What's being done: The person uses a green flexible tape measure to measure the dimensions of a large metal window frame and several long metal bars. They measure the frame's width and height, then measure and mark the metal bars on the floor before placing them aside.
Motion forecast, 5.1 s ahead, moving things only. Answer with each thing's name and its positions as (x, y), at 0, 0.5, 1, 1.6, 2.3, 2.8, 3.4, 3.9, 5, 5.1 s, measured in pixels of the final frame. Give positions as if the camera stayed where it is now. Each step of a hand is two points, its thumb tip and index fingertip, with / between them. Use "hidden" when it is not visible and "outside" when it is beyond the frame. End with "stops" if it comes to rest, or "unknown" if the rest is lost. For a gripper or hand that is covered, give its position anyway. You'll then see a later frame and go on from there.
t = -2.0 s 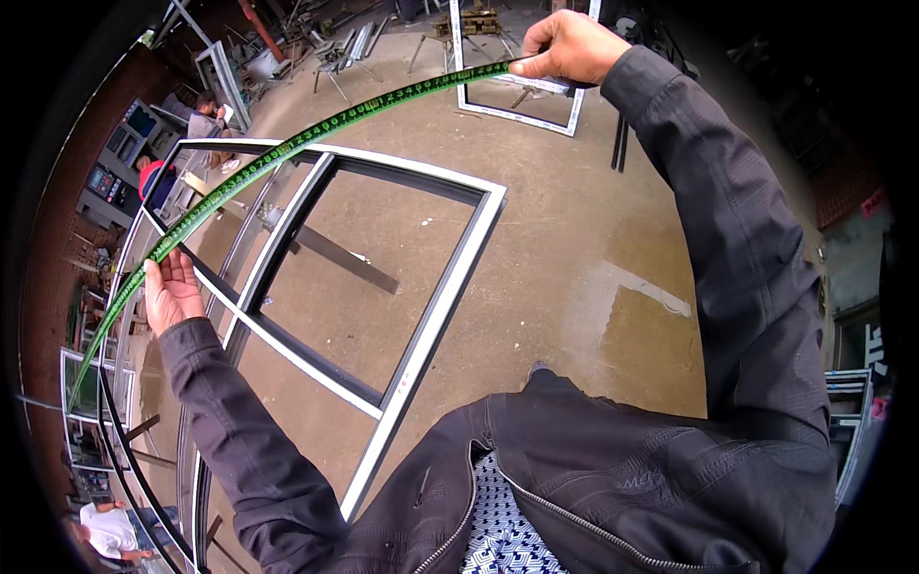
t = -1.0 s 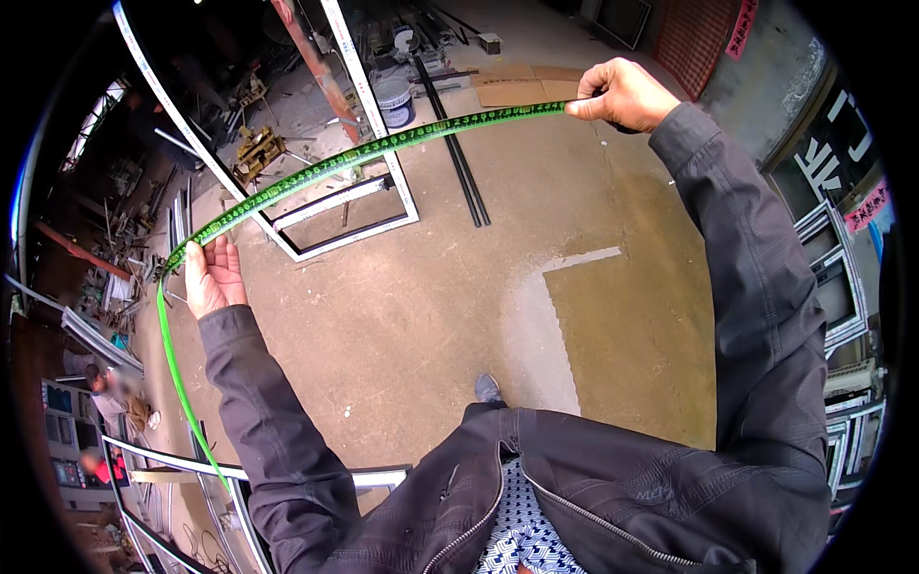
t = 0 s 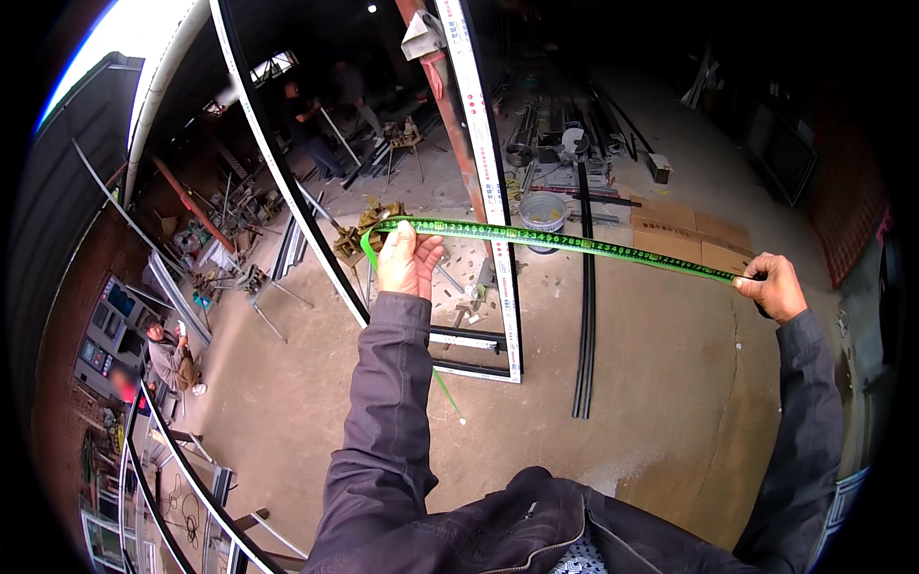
green tape measure: (503, 234) (552, 147) (565, 136) (552, 138) (557, 155) (612, 154) (619, 168) (594, 173) (589, 178) (604, 176)
left hand: (402, 223)/(414, 226) (446, 148)/(454, 149) (505, 133)/(511, 136) (505, 143)/(508, 147) (564, 156)/(563, 162) (667, 159)/(657, 164) (688, 178)/(676, 184) (655, 183)/(645, 188) (635, 202)/(628, 207) (647, 208)/(640, 210)
right hand: (737, 283)/(750, 280) (723, 181)/(735, 184) (709, 149)/(717, 149) (659, 120)/(665, 117) (602, 109)/(606, 105) (588, 104)/(590, 100) (580, 108)/(582, 104) (579, 109)/(582, 105) (585, 112)/(586, 108) (589, 113)/(590, 109)

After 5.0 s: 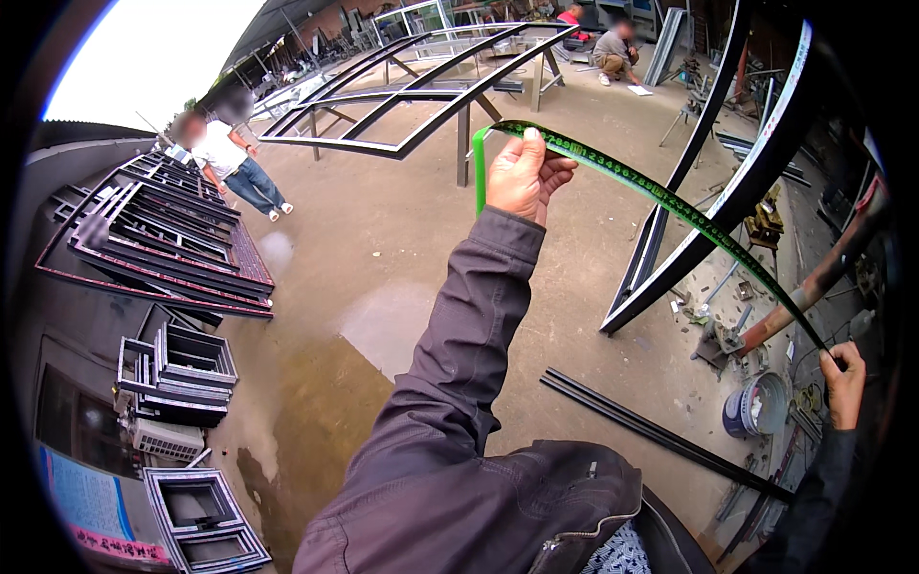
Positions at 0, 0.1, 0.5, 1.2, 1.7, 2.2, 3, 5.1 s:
green tape measure: (639, 181) (627, 177) (631, 176) (699, 180) (818, 239) hidden hidden hidden
left hand: (534, 132)/(545, 144) (518, 131)/(531, 141) (509, 128)/(519, 134) (502, 105)/(513, 109) (620, 98)/(632, 106) (843, 261)/(845, 269) unknown
right hand: (828, 357)/(835, 365) (824, 355)/(831, 360) (828, 346)/(835, 351) (832, 305)/(843, 312) unknown

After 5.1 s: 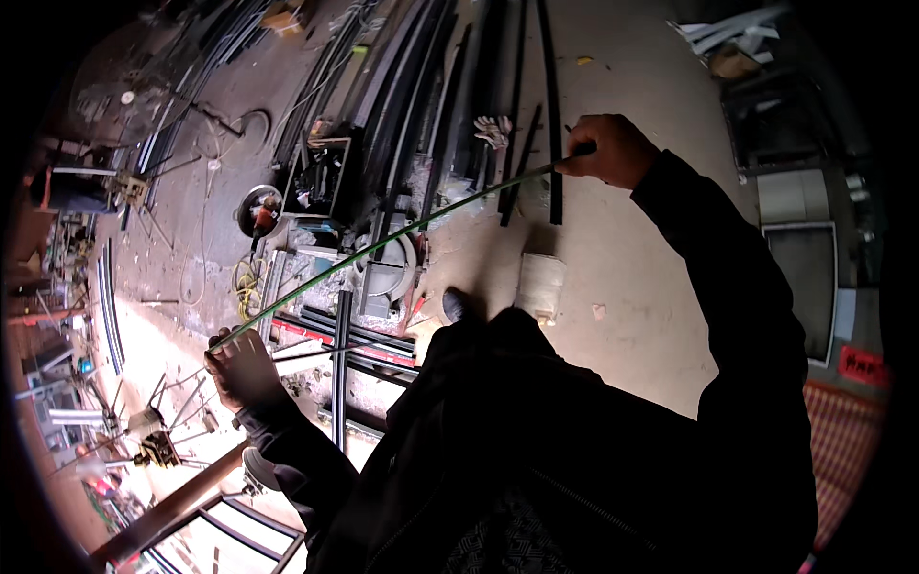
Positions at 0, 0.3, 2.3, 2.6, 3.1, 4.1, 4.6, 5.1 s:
green tape measure: (345, 263) (331, 272) (460, 315) (453, 340) (417, 349) (411, 356) (427, 352) (433, 354)
left hand: (213, 355)/(220, 344) (197, 365)/(205, 357) (422, 384)/(427, 378) (400, 419)/(407, 408) (390, 404)/(391, 396) (394, 396)/(393, 387) (401, 392)/(401, 385) (410, 389)/(410, 382)
right hand: (568, 173)/(584, 166) (535, 94)/(545, 88) (448, 108)/(445, 100) (434, 197)/(436, 189) (416, 251)/(418, 243) (423, 264)/(424, 256) (435, 257)/(429, 253) (442, 262)/(436, 259)

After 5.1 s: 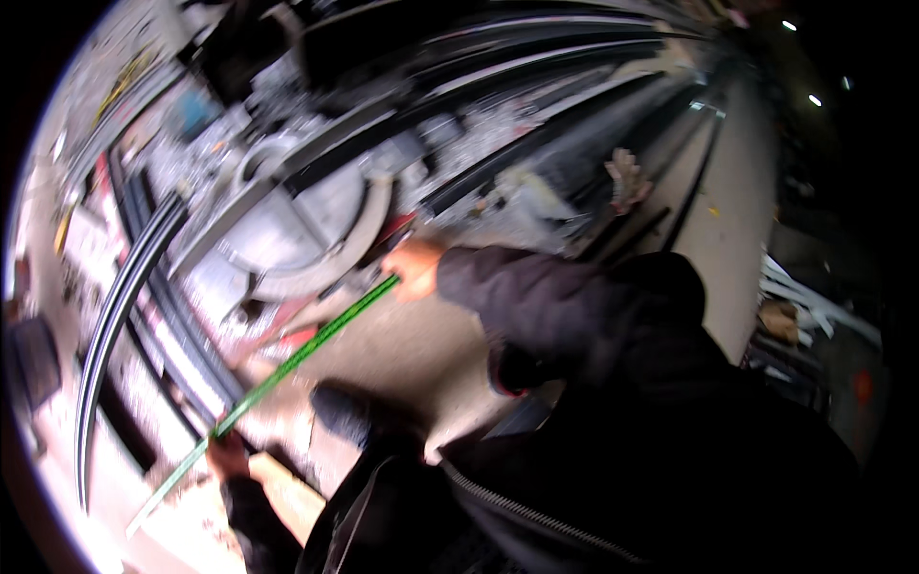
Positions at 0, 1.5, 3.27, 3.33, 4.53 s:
long black metal bar: (510, 66) (510, 81) (450, 173) (451, 173) (444, 184)
left hand: (210, 431)/(216, 418) (246, 416)/(260, 420) (221, 366)/(238, 335) (223, 367)/(239, 336) (222, 375)/(245, 343)
right hand: (404, 290)/(396, 273) (420, 126)/(424, 137) (389, 193)/(391, 206) (390, 193)/(392, 206) (402, 194)/(395, 208)

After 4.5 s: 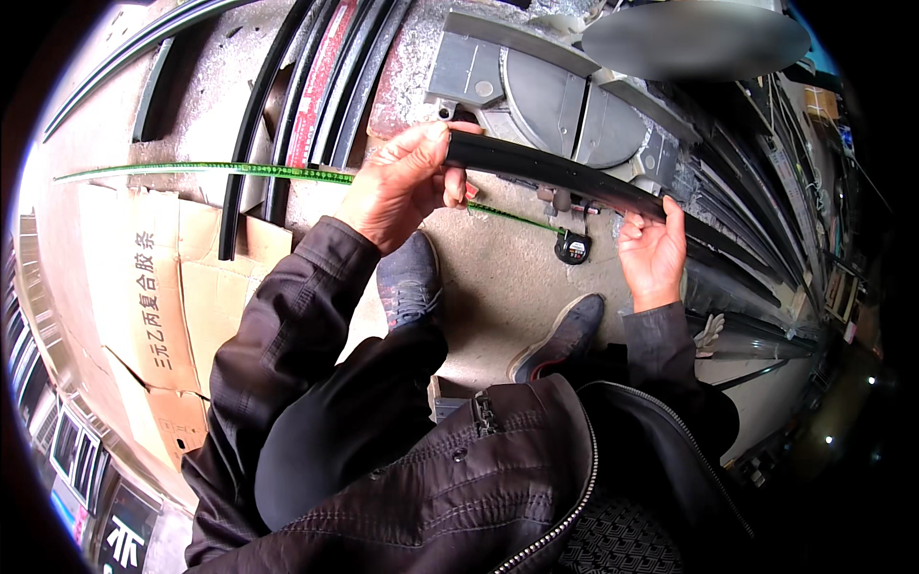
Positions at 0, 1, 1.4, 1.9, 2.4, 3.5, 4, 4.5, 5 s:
green tape measure: (316, 175) (316, 175) (316, 175) (316, 175) (316, 175) (316, 175) (316, 175) (329, 189) (358, 183)
long black metal bar: (678, 220) (606, 175) (573, 158) (455, 119) (397, 99) (416, 106) (387, 86) (363, 80) (365, 77)
left hand: (437, 129)/(478, 134) (252, 96)/(265, 92) (180, 101)/(200, 92) (272, 71)/(283, 76) (246, 72)/(255, 95) (315, 67)/(322, 74) (299, 64)/(308, 71) (292, 70)/(303, 76) (293, 69)/(303, 76)
right hand: (668, 198)/(655, 198) (667, 176)/(654, 181) (651, 169)/(641, 176) (620, 142)/(610, 139) (663, 169)/(646, 159) (602, 135)/(585, 143) (596, 225)/(600, 222) (557, 260)/(567, 228) (600, 255)/(599, 228)

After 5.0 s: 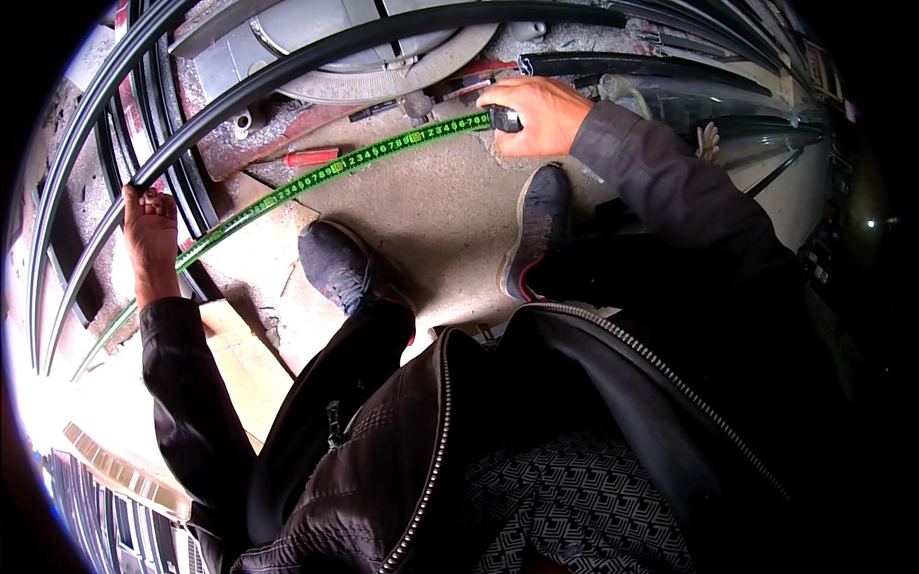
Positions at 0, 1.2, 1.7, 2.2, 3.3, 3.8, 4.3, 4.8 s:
green tape measure: (273, 198) (229, 206) (209, 187) (211, 160) (222, 147) (229, 136) (245, 118) (239, 119)
left hand: (128, 192)/(139, 189) (140, 291)/(150, 272) (121, 266)/(128, 253) (115, 236)/(125, 225) (118, 228)/(127, 216) (115, 228)/(129, 228) (205, 142)/(191, 106) (200, 139)/(191, 113)
right hand: (507, 131)/(490, 102) (518, 91)/(496, 68) (531, 71)/(511, 45) (553, 54)/(534, 31) (540, 32)/(527, 8) (525, 28)/(521, 6) (517, 20)/(520, 2) (513, 15)/outside

